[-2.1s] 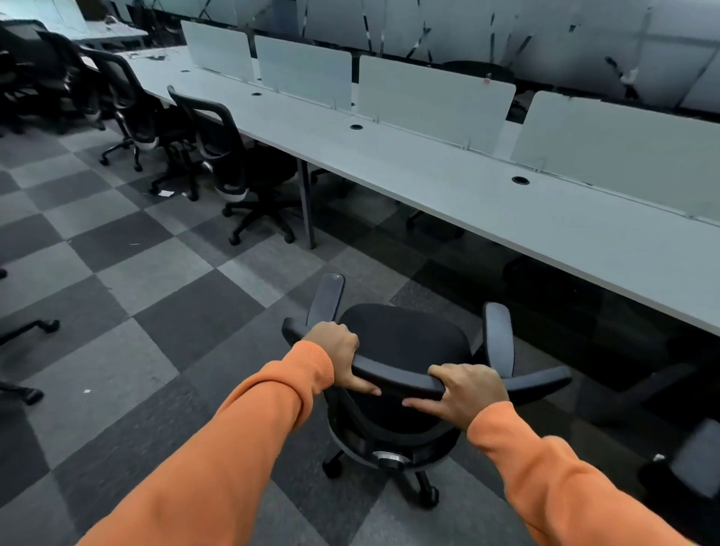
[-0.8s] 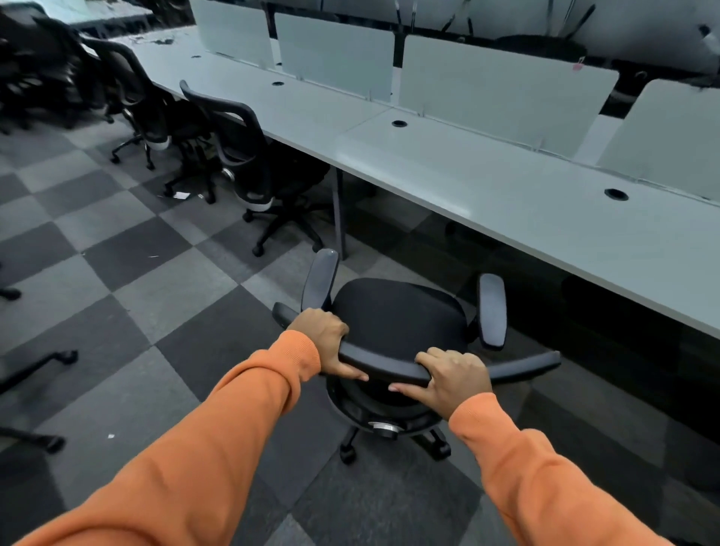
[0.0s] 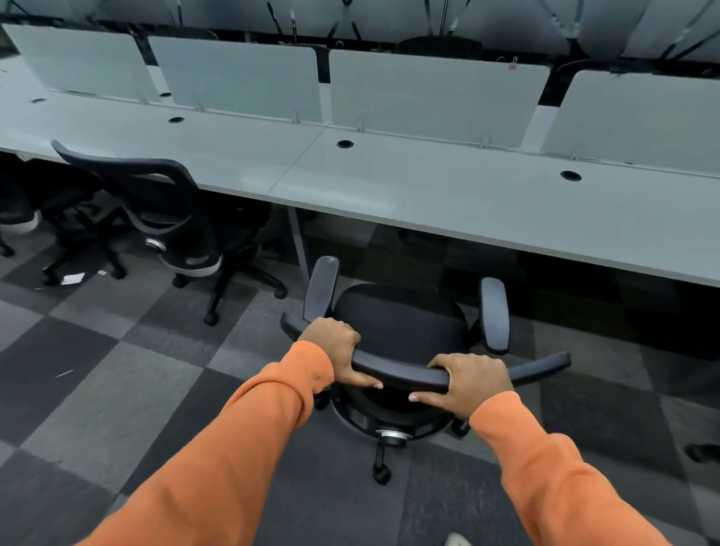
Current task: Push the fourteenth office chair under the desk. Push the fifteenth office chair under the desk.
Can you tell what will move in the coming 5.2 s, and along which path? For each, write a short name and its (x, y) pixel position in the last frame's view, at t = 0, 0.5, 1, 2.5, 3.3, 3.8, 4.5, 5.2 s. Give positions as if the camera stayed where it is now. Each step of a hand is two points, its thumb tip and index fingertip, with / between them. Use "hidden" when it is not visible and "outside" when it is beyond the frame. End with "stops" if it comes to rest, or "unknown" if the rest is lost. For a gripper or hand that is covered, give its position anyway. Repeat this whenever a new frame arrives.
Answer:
black mesh-back office chair: (396, 360) (360, 312) (326, 259) (365, 211) (345, 213) (338, 219) (326, 212) (326, 212)
left hand: (381, 384)/(340, 353) (340, 333)/(309, 306) (305, 272)/(290, 251) (363, 216)/(338, 204) (349, 218)/(325, 209) (351, 215)/(342, 195) (497, 246)/(504, 239) outside
right hand: (406, 393)/(428, 361) (362, 339)/(384, 316) (321, 281)/(350, 272) (377, 219)/(393, 214) (364, 218)/(382, 216) (371, 225)/(392, 204) (490, 251)/(513, 239) outside

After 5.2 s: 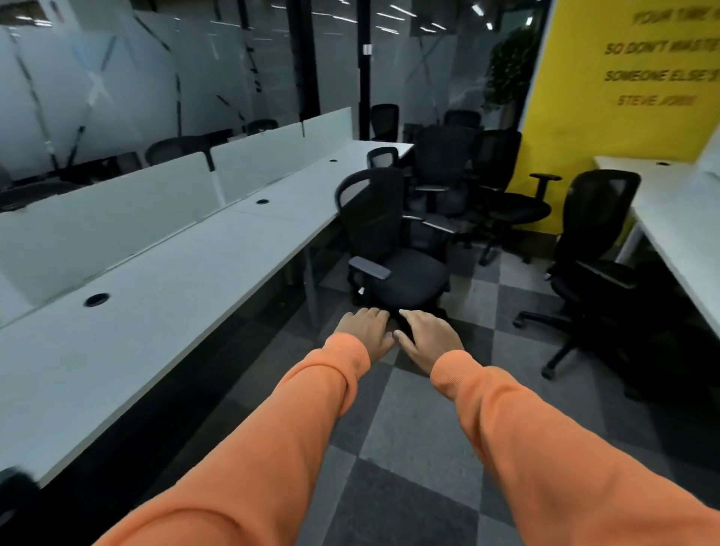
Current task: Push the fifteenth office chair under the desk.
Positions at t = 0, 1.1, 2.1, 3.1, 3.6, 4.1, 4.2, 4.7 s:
black mesh-back office chair: (390, 257) (390, 257) (390, 257) (380, 249) (384, 253) (388, 278) (392, 278) (406, 296)
left hand: (392, 330)/(383, 317) (407, 237)/(404, 235) (367, 197)/(361, 193) (345, 198)/(341, 195) unknown
right hand: (396, 331)/(403, 311) (406, 233)/(412, 223) (371, 191)/(373, 187) (349, 190)/(349, 190) (348, 205)/(357, 200) (371, 227)/(370, 223) (378, 230)/(374, 226) (400, 248)/(401, 241)

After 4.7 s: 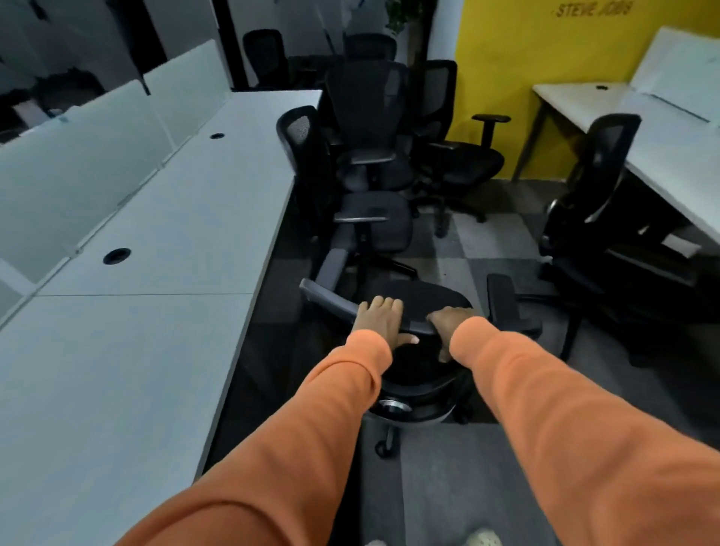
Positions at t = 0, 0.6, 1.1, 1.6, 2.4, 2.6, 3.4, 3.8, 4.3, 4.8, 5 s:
black mesh-back office chair: (407, 349) (445, 413) (556, 545) outside outside outside hidden hidden hidden hidden hidden
left hand: (418, 339)/(399, 312) (483, 451)/(455, 415) outside outside outside unknown
right hand: (447, 354)/(437, 331) (541, 451)/(535, 441) outside outside outside unknown

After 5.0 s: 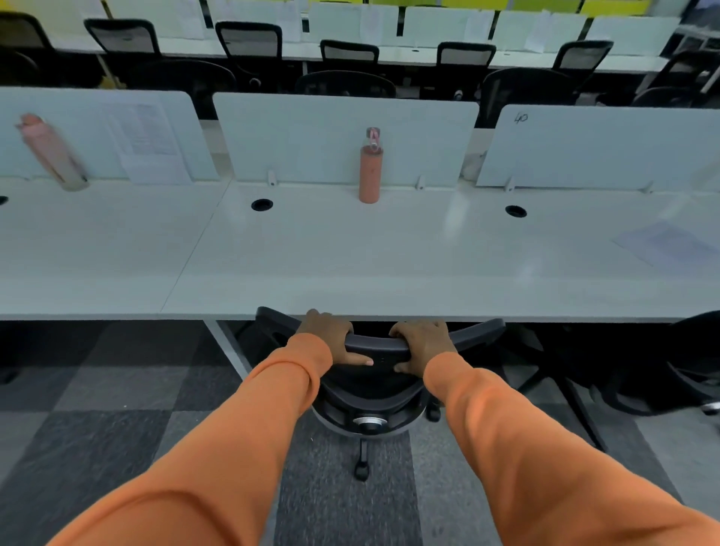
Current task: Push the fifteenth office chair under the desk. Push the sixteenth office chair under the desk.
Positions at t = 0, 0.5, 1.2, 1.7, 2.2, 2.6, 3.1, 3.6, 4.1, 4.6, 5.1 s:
black mesh-back office chair: (371, 374) (369, 389) hidden hidden hidden hidden hidden hidden hidden hidden hidden
left hand: (373, 361)/(346, 338) (314, 353)/(294, 325) outside outside outside outside outside outside outside outside outside
right hand: (393, 366)/(392, 334) (314, 347)/(310, 326) outside outside outside outside outside outside outside outside outside

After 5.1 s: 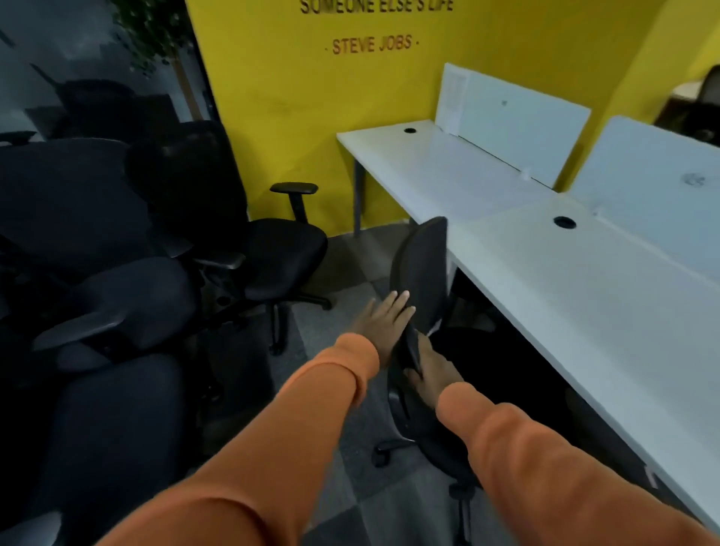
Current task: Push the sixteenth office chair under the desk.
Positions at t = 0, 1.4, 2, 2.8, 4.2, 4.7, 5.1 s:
black mesh-back office chair: (436, 355) (474, 445) (468, 512) outside outside hidden hidden
left hand: (389, 333)/(409, 302) outside/(515, 523) outside outside unknown
right hand: (408, 369)/(416, 327) outside outside outside unknown

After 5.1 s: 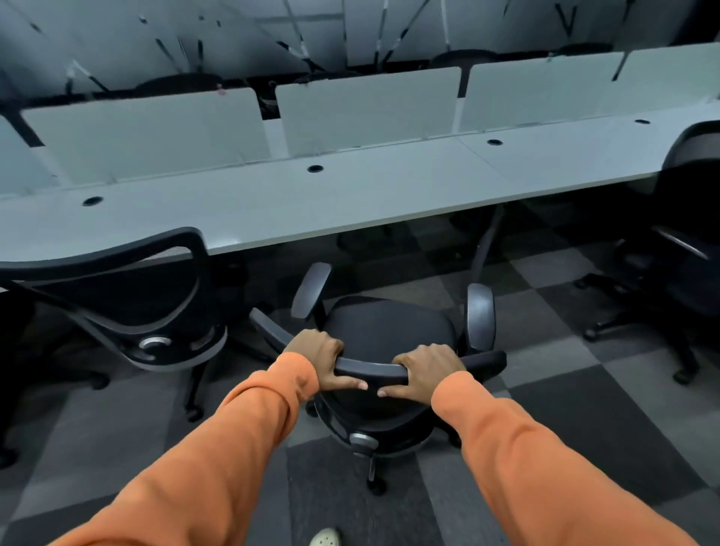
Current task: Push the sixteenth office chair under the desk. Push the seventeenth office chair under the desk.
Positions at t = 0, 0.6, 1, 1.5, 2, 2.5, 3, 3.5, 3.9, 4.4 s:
black mesh-back office chair: (380, 374) (349, 341) (366, 313) (397, 278) (412, 263) (417, 256) (449, 216) (449, 216) (449, 216) hidden
left hand: (364, 387)/(325, 360) (326, 326)/(296, 308) (359, 287)/(331, 276) (411, 237)/(381, 235) (435, 214)/(405, 215) (444, 204)/(416, 208) (498, 191)/(498, 183) (613, 203)/(622, 191) (695, 200)/(704, 188) (702, 186)/(710, 174)
right hand: (376, 389)/(398, 369) (335, 333)/(363, 323) (368, 293)/(387, 283) (421, 246)/(419, 235) (453, 217)/(448, 213) (458, 208)/(449, 195) (498, 200)/(505, 177) (631, 207)/(653, 193) (705, 200)/outside (709, 178)/outside

